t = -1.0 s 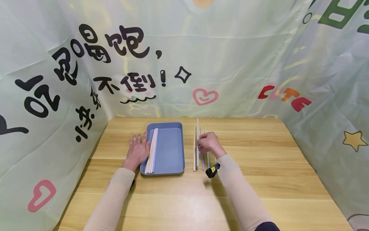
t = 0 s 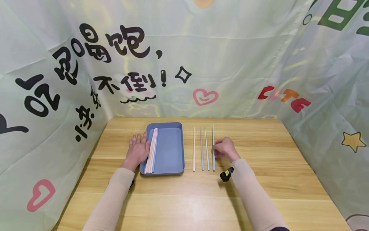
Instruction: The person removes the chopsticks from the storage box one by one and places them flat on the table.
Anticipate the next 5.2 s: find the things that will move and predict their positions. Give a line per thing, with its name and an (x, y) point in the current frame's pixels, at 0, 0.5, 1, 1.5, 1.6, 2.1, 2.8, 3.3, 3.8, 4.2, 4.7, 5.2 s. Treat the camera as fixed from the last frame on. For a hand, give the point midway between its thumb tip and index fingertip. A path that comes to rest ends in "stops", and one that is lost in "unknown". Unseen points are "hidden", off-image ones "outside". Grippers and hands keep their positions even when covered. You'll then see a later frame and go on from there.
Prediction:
right hand: (216, 147) (216, 149) (209, 140) (189, 134) (185, 134) (169, 140) (158, 146) (157, 149) (158, 149) (159, 150) (160, 149) (162, 150)

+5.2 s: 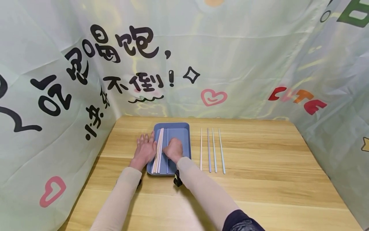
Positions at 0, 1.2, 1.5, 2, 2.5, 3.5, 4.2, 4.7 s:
purple chopstick: (167, 150) (175, 145) (181, 143) (194, 141) (210, 143) (226, 148) (229, 151) (229, 151)
right hand: (169, 150) (177, 142) (183, 138) (196, 137) (212, 139) (228, 145) (230, 149) (230, 150)

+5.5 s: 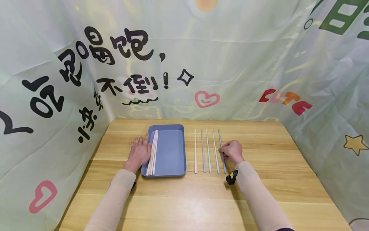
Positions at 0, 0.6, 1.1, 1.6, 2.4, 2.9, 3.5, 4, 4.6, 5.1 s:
pale pink chopstick: (156, 152) (156, 152) (156, 152) (156, 152) (156, 152) (156, 152) (157, 153) (159, 152) (161, 152) (168, 145)
right hand: (224, 150) (202, 133) (178, 137) (164, 143) (160, 149) (159, 149) (161, 149) (162, 150) (162, 150) (170, 142)

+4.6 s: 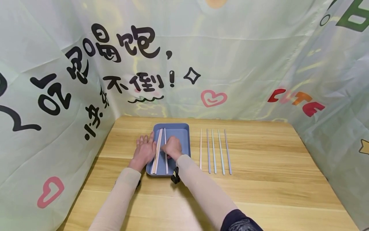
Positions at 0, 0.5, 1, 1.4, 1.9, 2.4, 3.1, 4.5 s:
pale pink chopstick: (166, 151) (173, 144) (183, 141) (193, 140) (205, 143) (219, 145) (230, 149) (233, 151)
right hand: (167, 149) (175, 142) (184, 139) (194, 139) (206, 141) (220, 143) (232, 146) (231, 143)

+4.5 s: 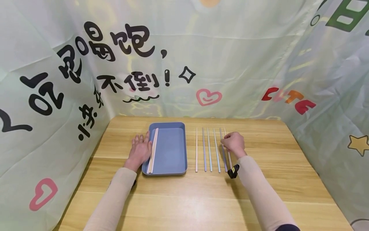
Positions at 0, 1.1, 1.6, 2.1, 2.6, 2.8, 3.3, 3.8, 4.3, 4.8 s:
right hand: (226, 141) (197, 135) (185, 137) (176, 139) (169, 142) (166, 144) (162, 147) stops

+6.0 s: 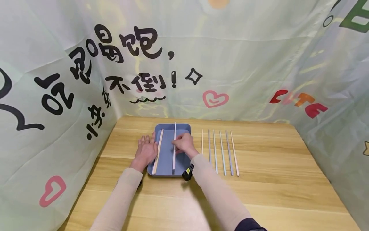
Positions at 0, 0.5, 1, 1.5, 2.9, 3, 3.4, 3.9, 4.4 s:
pale pink chopstick: (174, 146) (184, 142) (192, 142) (201, 142) (230, 147) (232, 147) (239, 151) (242, 153) (242, 154)
right hand: (176, 144) (185, 140) (194, 140) (204, 140) (232, 143) (234, 144) (242, 147) (245, 150) (244, 149)

